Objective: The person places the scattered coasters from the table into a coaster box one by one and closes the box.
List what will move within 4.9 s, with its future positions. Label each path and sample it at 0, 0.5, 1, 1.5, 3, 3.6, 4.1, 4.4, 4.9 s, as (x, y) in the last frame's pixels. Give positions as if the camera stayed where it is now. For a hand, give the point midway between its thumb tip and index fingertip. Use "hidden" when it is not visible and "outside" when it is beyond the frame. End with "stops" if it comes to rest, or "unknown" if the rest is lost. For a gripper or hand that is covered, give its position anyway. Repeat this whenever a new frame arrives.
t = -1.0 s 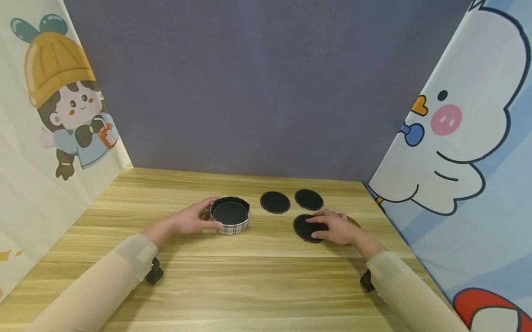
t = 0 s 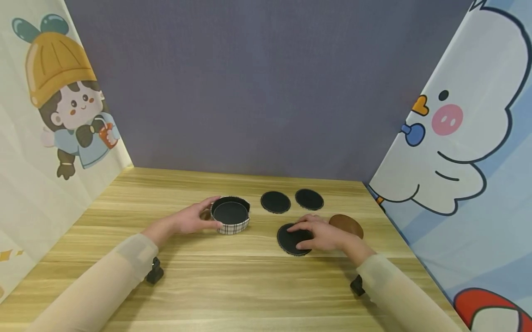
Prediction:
round black coaster: (294, 239) (285, 242) (277, 244) (274, 245) (273, 245) (273, 247) (273, 235) (272, 229) (267, 217)
right hand: (295, 240) (286, 244) (282, 248) (282, 250) (273, 250) (273, 250) (272, 237) (272, 230) (268, 218)

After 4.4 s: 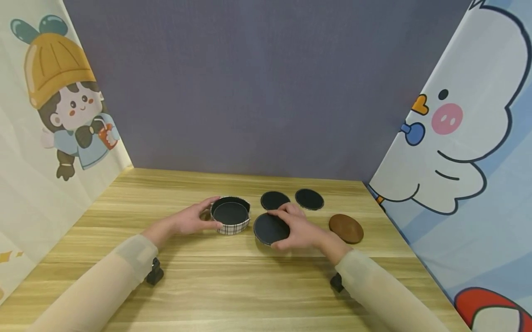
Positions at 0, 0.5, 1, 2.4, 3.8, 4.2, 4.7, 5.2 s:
round black coaster: (272, 229) (267, 218) (253, 210) (230, 209) stops
right hand: (272, 230) (268, 218) (253, 211) (231, 209) (230, 210) (235, 206) (265, 195) (274, 203)

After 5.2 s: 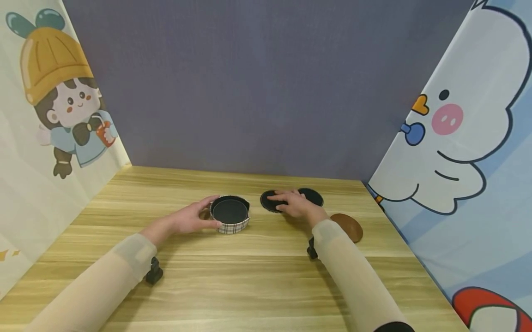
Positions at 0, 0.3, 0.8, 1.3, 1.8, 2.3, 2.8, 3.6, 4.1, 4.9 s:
round black coaster: (274, 201) (274, 201) (274, 209) (274, 221) (275, 231) (276, 231) (275, 232) stops
right hand: (274, 203) (274, 205) (275, 216) (276, 229) (277, 240) (278, 241) (278, 242) (279, 238) (273, 239) (274, 235)

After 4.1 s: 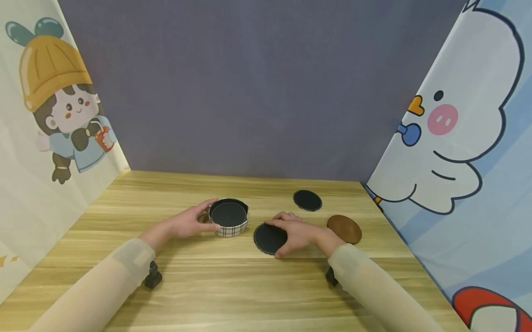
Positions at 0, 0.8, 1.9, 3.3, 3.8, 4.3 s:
round black coaster: (271, 239) (271, 236) (263, 221) (231, 211) stops
right hand: (272, 241) (272, 237) (262, 222) (232, 211) (227, 212) (227, 212)

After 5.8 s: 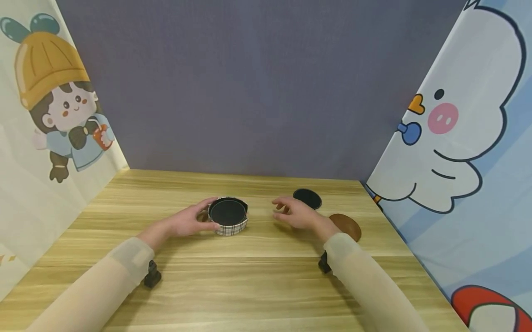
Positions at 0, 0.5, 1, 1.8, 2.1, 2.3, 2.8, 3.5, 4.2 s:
round black coaster: (308, 198) (308, 198) (307, 198) (301, 203) (294, 210) (290, 215) (283, 227) stops
right hand: (274, 209) (303, 206) (312, 203) (303, 209) (297, 217) (294, 224) (287, 238) (279, 241) (288, 231)

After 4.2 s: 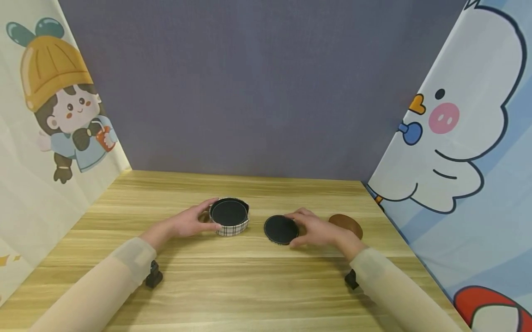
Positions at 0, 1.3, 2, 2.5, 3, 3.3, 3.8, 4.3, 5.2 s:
round black coaster: (281, 230) (280, 229) (280, 230) (281, 227) (279, 222) (273, 217) (260, 214) (247, 211) (230, 211)
right hand: (289, 232) (281, 232) (281, 234) (282, 228) (279, 223) (274, 219) (260, 214) (247, 212) (230, 212)

